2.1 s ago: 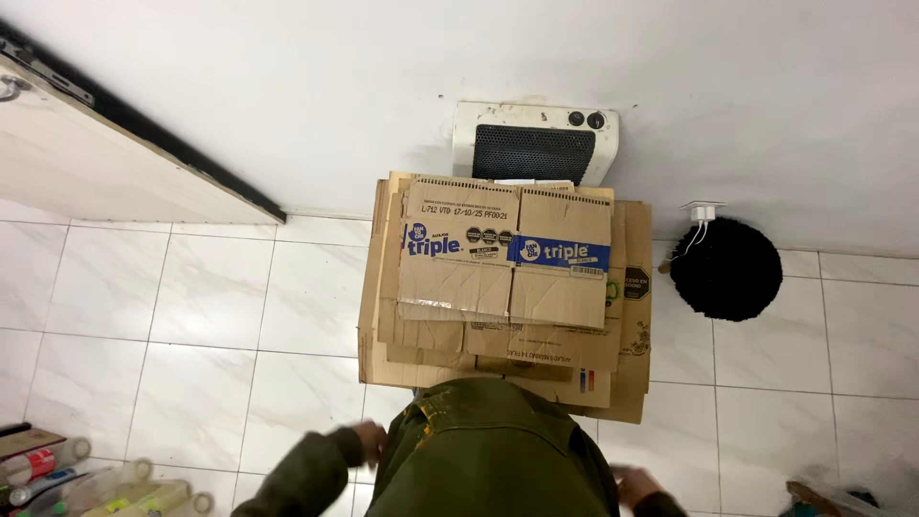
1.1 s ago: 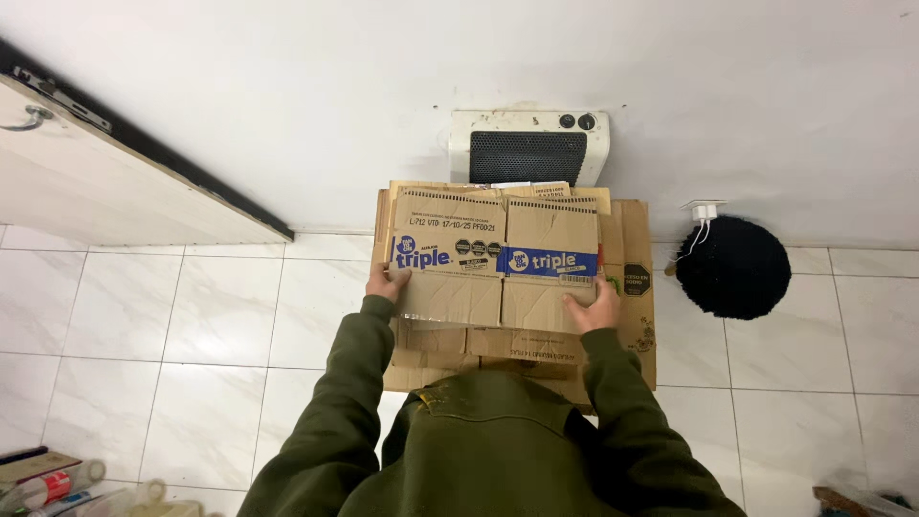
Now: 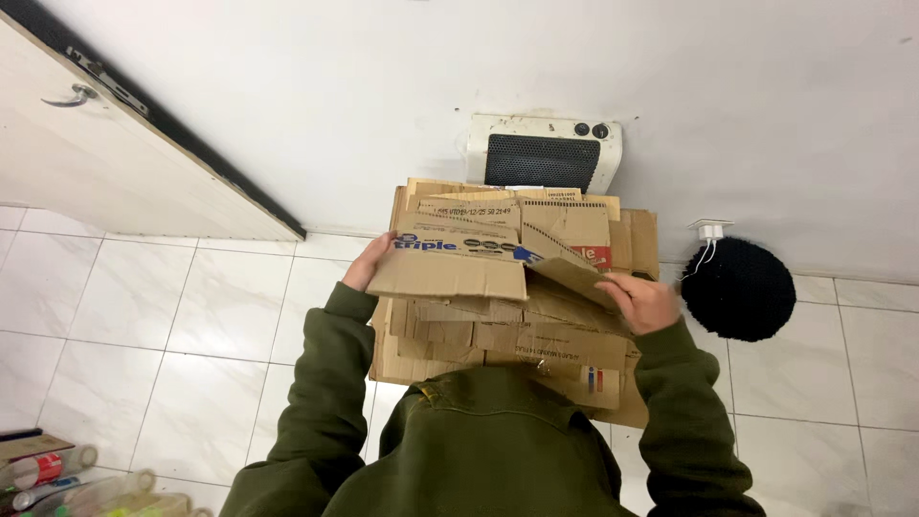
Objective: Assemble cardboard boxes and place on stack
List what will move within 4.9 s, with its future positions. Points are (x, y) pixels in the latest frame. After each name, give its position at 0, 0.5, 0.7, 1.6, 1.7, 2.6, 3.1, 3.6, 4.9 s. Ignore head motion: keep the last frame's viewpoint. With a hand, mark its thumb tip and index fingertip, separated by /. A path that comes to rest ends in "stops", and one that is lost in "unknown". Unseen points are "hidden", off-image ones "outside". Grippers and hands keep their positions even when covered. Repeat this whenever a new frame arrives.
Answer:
cardboard box with blue triple logo: (495, 267) (524, 259) (518, 267) (516, 278) (524, 282) (525, 285) (513, 286) (503, 281) (503, 262)
left hand: (387, 238)/(397, 229) (434, 271)/(419, 243) (431, 265)/(421, 238) (473, 264)/(450, 215) (497, 274)/(466, 221) (527, 234)/(514, 222) (534, 226)/(522, 225) (489, 244)/(485, 212) (481, 326)/(469, 340)
right hand: (598, 289)/(598, 281) (653, 265)/(658, 264) (631, 276)/(647, 258) (526, 301)/(536, 267) (528, 291)/(539, 264) (578, 273)/(591, 233) (514, 308)/(520, 273) (551, 326)/(582, 315) (588, 255)/(568, 250)

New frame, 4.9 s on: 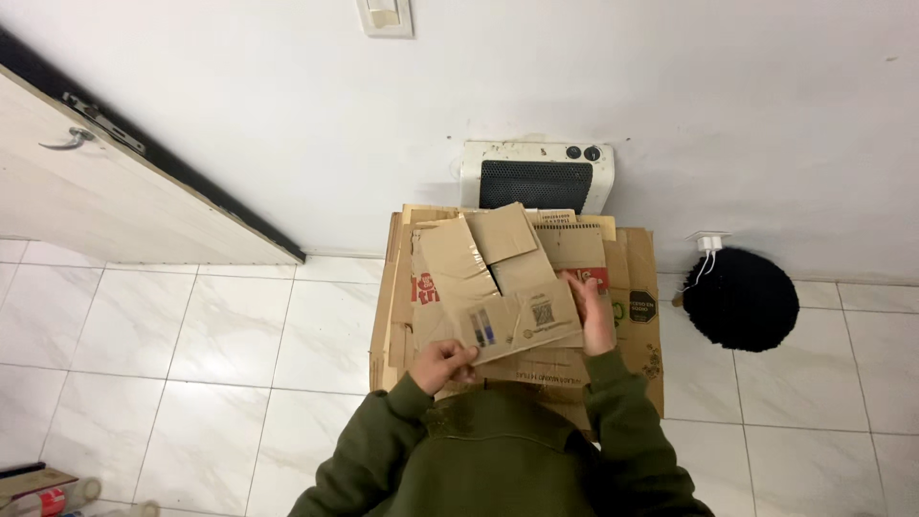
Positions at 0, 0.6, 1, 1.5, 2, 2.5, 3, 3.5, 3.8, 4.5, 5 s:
cardboard box with blue triple logo: (500, 284) (504, 327) (510, 331) (505, 325) (505, 331) (522, 287) (505, 319) (500, 336) (491, 333) (505, 344) (512, 344)
left hand: (480, 351)/(469, 365) (519, 369)/(527, 345) (540, 330)/(554, 290) (549, 315)/(558, 288) (473, 267)/(466, 253) (400, 286)/(427, 262) (441, 324)/(430, 290) (438, 339)/(433, 322) (425, 339)/(425, 315) (489, 341)/(464, 294) (513, 350)/(523, 298)
right hand: (585, 278)/(564, 271) (545, 311)/(556, 291) (585, 321)/(580, 305) (544, 328)/(594, 292) (602, 324)/(592, 322) (630, 345)/(609, 300) (550, 348)/(593, 314) (538, 385)/(545, 300) (547, 352)/(537, 296) (527, 371)/(528, 337) (553, 347)/(571, 306)

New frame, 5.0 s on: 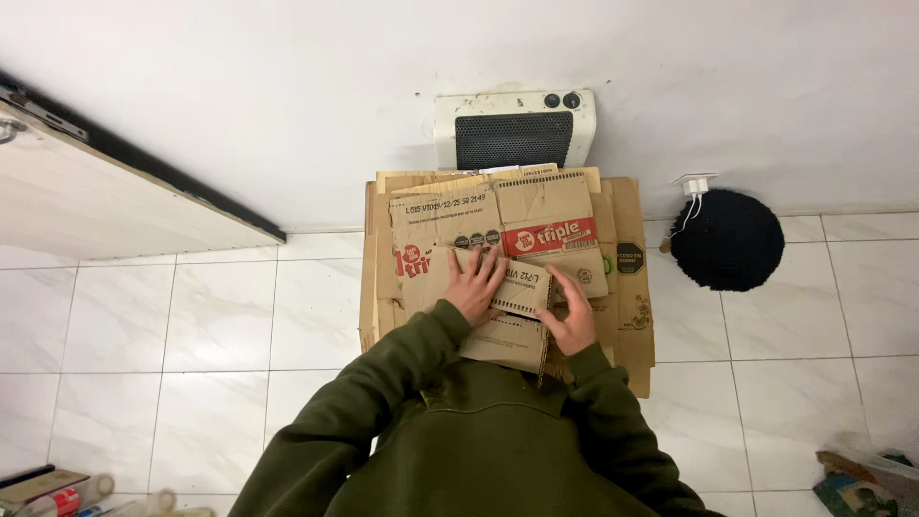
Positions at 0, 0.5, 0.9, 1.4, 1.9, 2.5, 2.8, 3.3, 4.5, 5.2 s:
cardboard box with blue triple logo: (497, 310) (492, 313) (492, 309) (497, 310) (487, 310) (482, 273) (464, 259) (478, 295) (485, 297) (483, 301)
left hand: (499, 315)/(505, 262) (519, 275)/(507, 255) (513, 299)/(513, 262) (523, 297)/(518, 272) (465, 288)/(453, 239) (443, 291)/(433, 251) (472, 295)/(456, 294) (494, 300)/(488, 257) (501, 291)/(511, 269) (437, 315)/(420, 283)
right hand: (537, 310)/(553, 267) (534, 319)/(549, 280) (543, 313)/(557, 276) (519, 328)/(523, 307) (549, 321)/(552, 316) (560, 237)/(560, 221) (506, 266)/(549, 252) (506, 273)/(530, 231) (526, 305)/(528, 286) (532, 289)/(549, 284)

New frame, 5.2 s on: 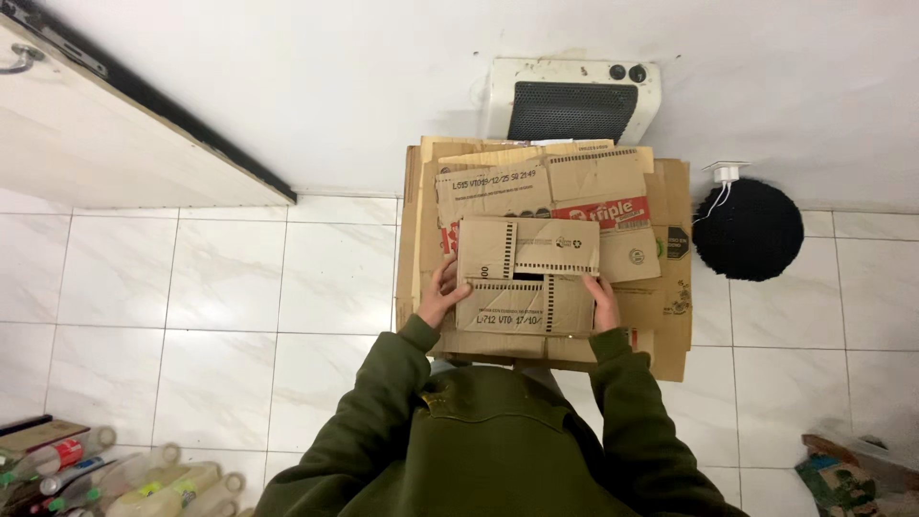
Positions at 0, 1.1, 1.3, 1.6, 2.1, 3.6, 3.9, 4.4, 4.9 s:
cardboard box with blue triple logo: (528, 277) (412, 316) (369, 314) (302, 316) (296, 282) (325, 221) stops
left hand: (479, 288)/(456, 254) (359, 358)/(342, 331) (311, 357)/(297, 332) (237, 345)/(229, 324) (229, 291)/(224, 275) (270, 239)/(263, 228) (238, 284)/(241, 282) (170, 301)/(161, 309) (246, 315)/(242, 320)
right hand: (579, 268)/(589, 263) (446, 324)/(467, 303) (390, 317)/(414, 298) (303, 316)/(335, 300) (305, 283)/(329, 268) (301, 256)/(325, 241) (258, 290)/(283, 272) (279, 315)/(312, 313) (325, 344)/(353, 335)

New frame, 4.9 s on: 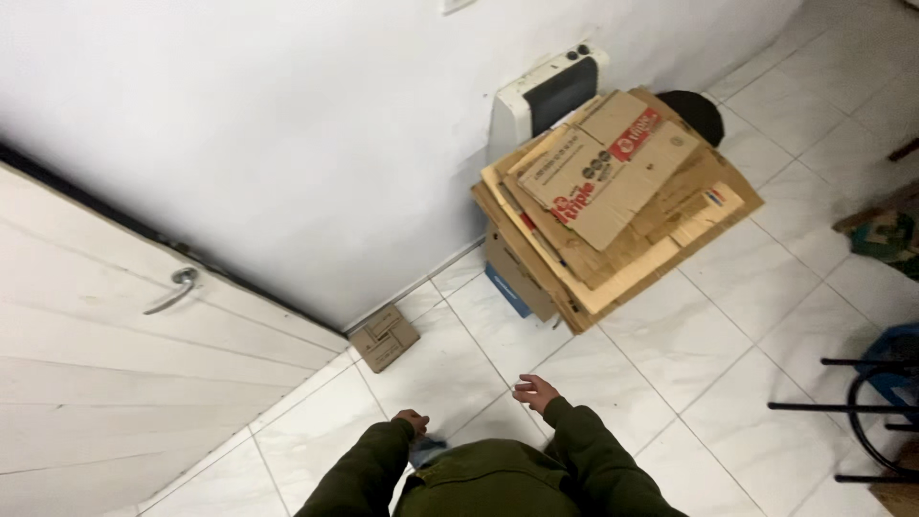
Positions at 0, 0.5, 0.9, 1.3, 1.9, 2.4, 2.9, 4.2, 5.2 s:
cardboard box with red triple logo: (607, 168) (607, 168) (607, 168) (614, 170) (618, 157) (612, 144) (627, 142) (668, 142) (672, 144)
left hand: (437, 411)/(430, 424) (578, 350)/(572, 347) (578, 273)/(561, 269) (583, 246)/(551, 246) (578, 230)/(551, 229) (593, 213)/(551, 204) (573, 213)/(542, 204) (647, 131)/(609, 135) (634, 123)/(616, 124)
right hand: (511, 391)/(517, 375) (643, 378)/(645, 359) (651, 295)/(653, 276) (679, 185)/(690, 167) (694, 151)/(685, 127) (690, 148)/(684, 140) (713, 105)/(716, 98) (668, 155)/(656, 144) (706, 103)/(694, 88)

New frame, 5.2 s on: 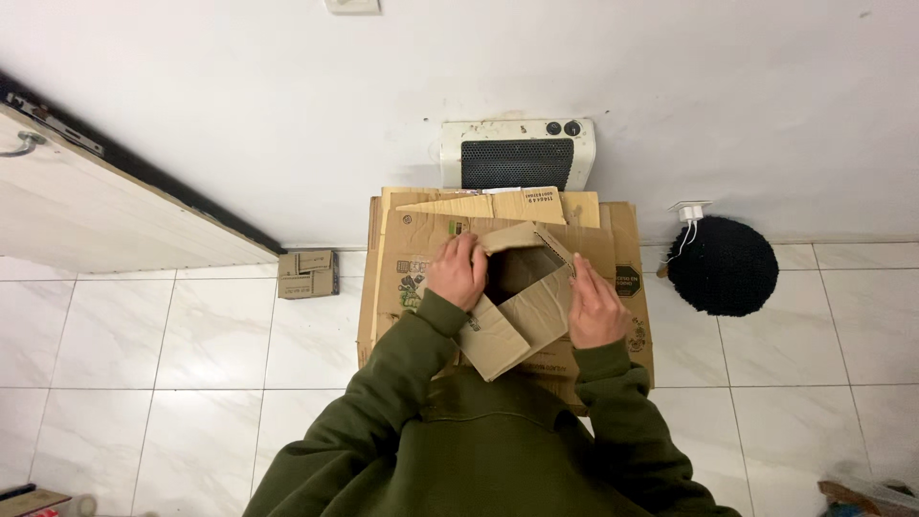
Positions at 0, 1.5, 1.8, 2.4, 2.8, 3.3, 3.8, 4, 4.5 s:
cardboard box with red triple logo: (514, 296) (513, 306) (501, 269) (511, 339) (503, 334) (498, 325) (498, 322) (494, 334) (515, 267)
left hand: (483, 250)/(477, 237) (479, 276)/(462, 253) (473, 272)/(450, 262) (514, 356)/(509, 347) (522, 338)/(535, 273) (533, 281)/(526, 258) (536, 322)/(541, 292) (468, 262)/(462, 250) (413, 285)/(413, 252)
right hand: (574, 279)/(575, 253) (556, 327)/(580, 325) (536, 310)/(560, 280) (523, 276)/(529, 259) (539, 299)/(559, 278) (544, 309)/(555, 273) (567, 309)/(591, 285) (587, 307)/(581, 297) (608, 332)/(600, 286)

